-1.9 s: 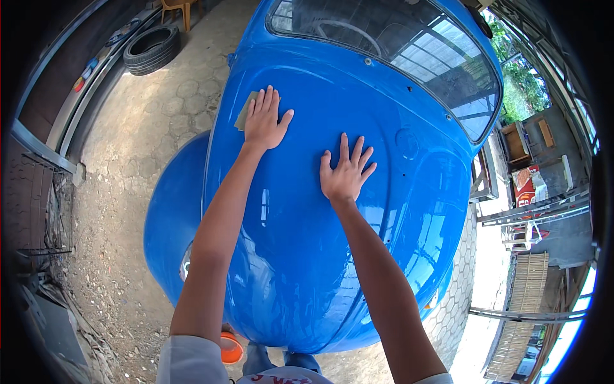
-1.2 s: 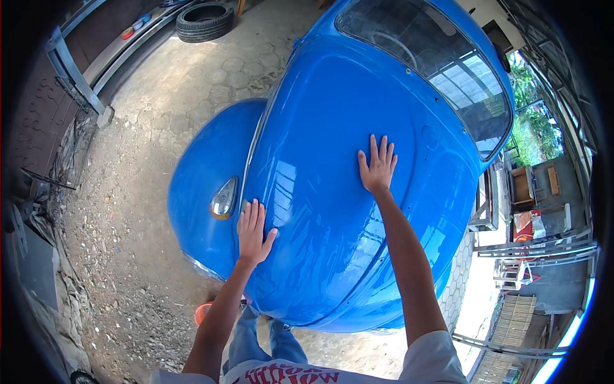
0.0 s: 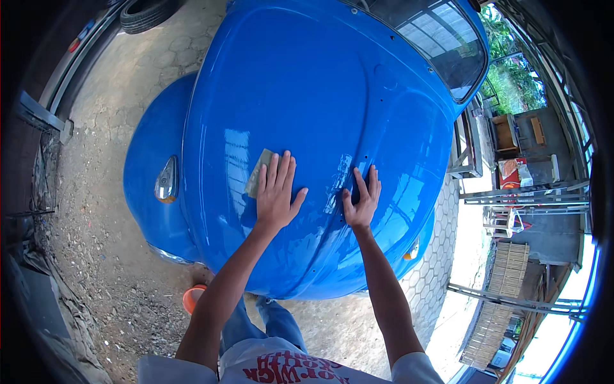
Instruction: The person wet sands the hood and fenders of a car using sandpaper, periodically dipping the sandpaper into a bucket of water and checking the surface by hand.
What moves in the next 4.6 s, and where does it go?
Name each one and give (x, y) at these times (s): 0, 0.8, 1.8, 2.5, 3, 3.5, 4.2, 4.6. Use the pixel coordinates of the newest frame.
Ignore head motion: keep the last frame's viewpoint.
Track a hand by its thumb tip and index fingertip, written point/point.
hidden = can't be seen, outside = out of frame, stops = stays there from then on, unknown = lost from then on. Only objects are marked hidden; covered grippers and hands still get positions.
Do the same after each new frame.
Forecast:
folded grey-green sandpaper: (266, 175) (296, 220) (302, 173) (327, 225) (340, 200) (338, 244) (398, 204) (355, 257)
left hand: (304, 188)/(291, 158) (324, 227)/(311, 201) (326, 183)/(307, 154) (345, 230)/(335, 205) (358, 199)/(353, 174) (313, 193)/(308, 170) (314, 193)/(305, 168) (308, 184)/(300, 159)
right hand: (345, 190)/(356, 169) (374, 198)/(387, 182) (380, 213)/(397, 202) (381, 213)/(397, 203) (381, 211)/(397, 201) (378, 223)/(390, 213) (382, 205)/(399, 194) (338, 262)/(357, 248)

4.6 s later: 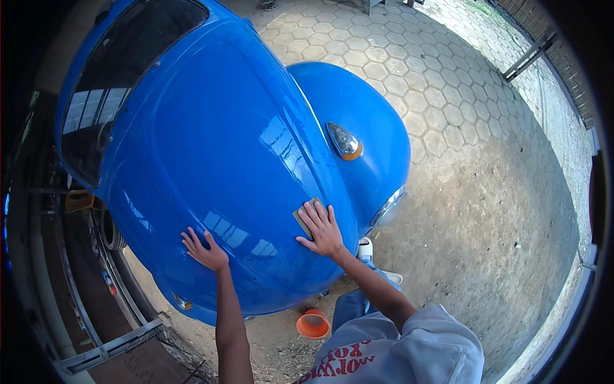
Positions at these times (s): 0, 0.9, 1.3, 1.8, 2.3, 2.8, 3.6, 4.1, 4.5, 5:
folded grey-green sandpaper: (310, 216) (313, 160) (294, 114) (332, 226) (327, 205) (280, 231) (239, 232) (265, 257) (251, 249) (215, 274)
left hand: (206, 232)/(189, 227) (233, 204)/(217, 193) (230, 204)/(214, 193) (230, 203)/(213, 191) (225, 264)/(205, 255) (229, 261)/(216, 251) (228, 263)/(220, 249) (232, 264)/(226, 251) (229, 258)/(220, 246) (249, 295)/(236, 295)
right hand: (298, 238)/(300, 210) (300, 170)/(317, 145) (285, 124)/(294, 103) (322, 243)/(327, 218) (325, 218)/(324, 196) (274, 243)/(268, 224) (240, 248)/(229, 231) (265, 274)/(253, 261) (255, 263)/(242, 251) (227, 284)/(210, 282)

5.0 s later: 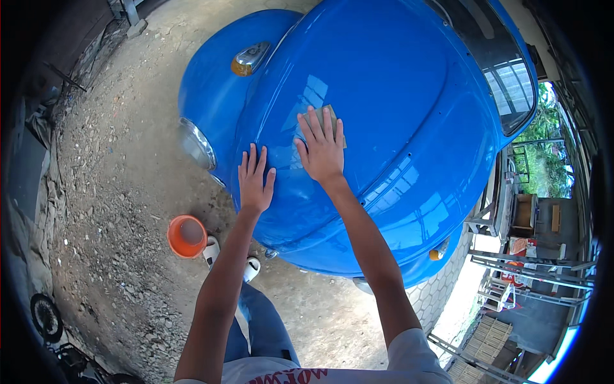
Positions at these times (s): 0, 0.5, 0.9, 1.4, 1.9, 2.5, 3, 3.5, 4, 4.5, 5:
folded grey-green sandpaper: (323, 128) (291, 211) (238, 219) (202, 224) (198, 244) (279, 259) (387, 265) (418, 260) (410, 264) hidden hidden
left hand: (275, 169)/(266, 147) (232, 221)/(228, 208) (192, 261)/(189, 253) (189, 230)/(192, 229) (190, 249)/(189, 248) (173, 257)/(168, 250) (403, 233)/(412, 222) (401, 225)/(411, 212) (398, 225)/(408, 213) (401, 224)/(412, 211) (416, 252)/(422, 246)
right hand: (299, 139)/(302, 114) (281, 222)/(272, 207) (225, 222)/(221, 216) (198, 233)/(195, 226) (203, 249)/(200, 245) (281, 263)/(282, 258) (392, 265)/(397, 258) (410, 252)/(421, 253) (406, 256)/(416, 256) (392, 263)/(406, 263) (400, 269)/(408, 268)

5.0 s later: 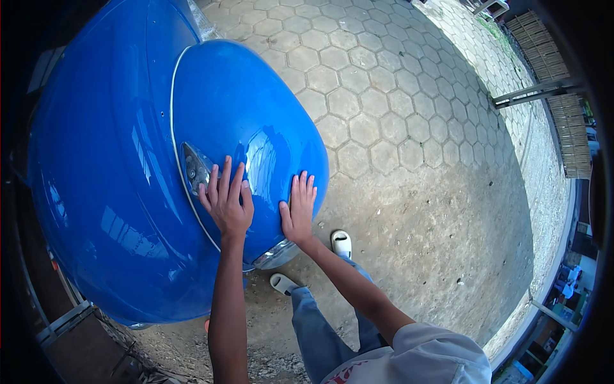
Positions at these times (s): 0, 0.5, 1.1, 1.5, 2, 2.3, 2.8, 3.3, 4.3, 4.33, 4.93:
folded grey-green sandpaper: hidden hidden (256, 85) (244, 133) (245, 122) (270, 183) (246, 208) (250, 191) (265, 242) (278, 238) (324, 173)
left hand: (242, 183)/(239, 165) (224, 188)/(201, 176) (227, 188)/(211, 172) (224, 194)/(212, 176) (220, 182)/(210, 161) (209, 224)/(203, 209) (184, 264)/(168, 250) (183, 267)/(167, 253) (180, 270)/(160, 257) (179, 270)/(158, 258) (244, 236)/(235, 218)
right hand: (280, 201)/(297, 175) (269, 96)/(282, 77) (219, 100)/(227, 73) (232, 157)/(223, 127) (236, 148)/(232, 117) (265, 211)/(259, 180) (243, 231)/(228, 203) (240, 211)/(249, 180) (262, 260)/(258, 240) (269, 250)/(273, 228) (314, 176)/(325, 162)

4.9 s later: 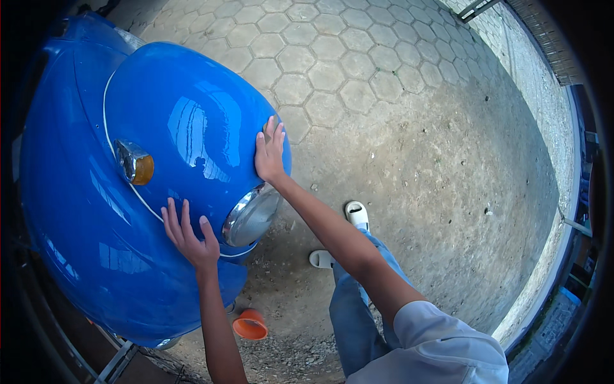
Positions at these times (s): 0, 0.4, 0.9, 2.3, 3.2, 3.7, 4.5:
folded grey-green sandpaper: (272, 130) (238, 136) (196, 95) (241, 226) (208, 208) (192, 259) (190, 256)
left hand: (195, 218)/(180, 202) (193, 186)/(176, 171) (199, 187)/(183, 173) (154, 287)/(139, 278) (162, 278)/(147, 267) (137, 280)/(122, 271) (137, 285)/(122, 275)
right hand: (259, 135)/(270, 119) (225, 156)/(224, 128) (188, 120)/(182, 97) (249, 246)/(227, 231) (220, 224)/(204, 213) (192, 276)/(178, 257) (193, 272)/(179, 261)

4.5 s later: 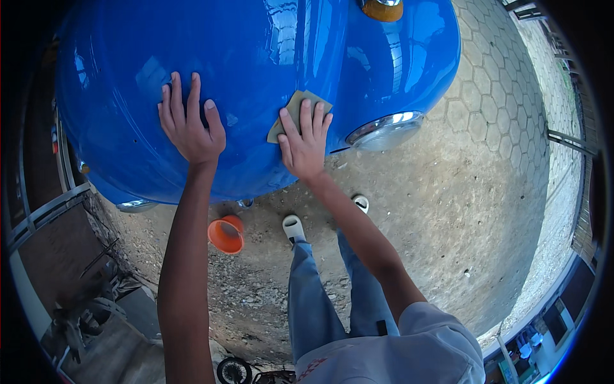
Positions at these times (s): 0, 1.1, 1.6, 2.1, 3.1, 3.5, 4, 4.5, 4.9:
folded grey-green sandpaper: (299, 116) (267, 165) (243, 98) (211, 42) (224, 173) (143, 81) (210, 159) (180, 149) (185, 155)
left hand: (209, 98)/(198, 73) (136, 133)/(125, 115) unknown
right hand: (281, 135)/(280, 111) (259, 171)/(282, 146) (218, 126)/(233, 91) (171, 89)/(187, 44) (219, 197)/(207, 175) (132, 123)/(117, 95) (200, 186)/(191, 164) (173, 185)/(167, 156) (193, 188)/(183, 164)

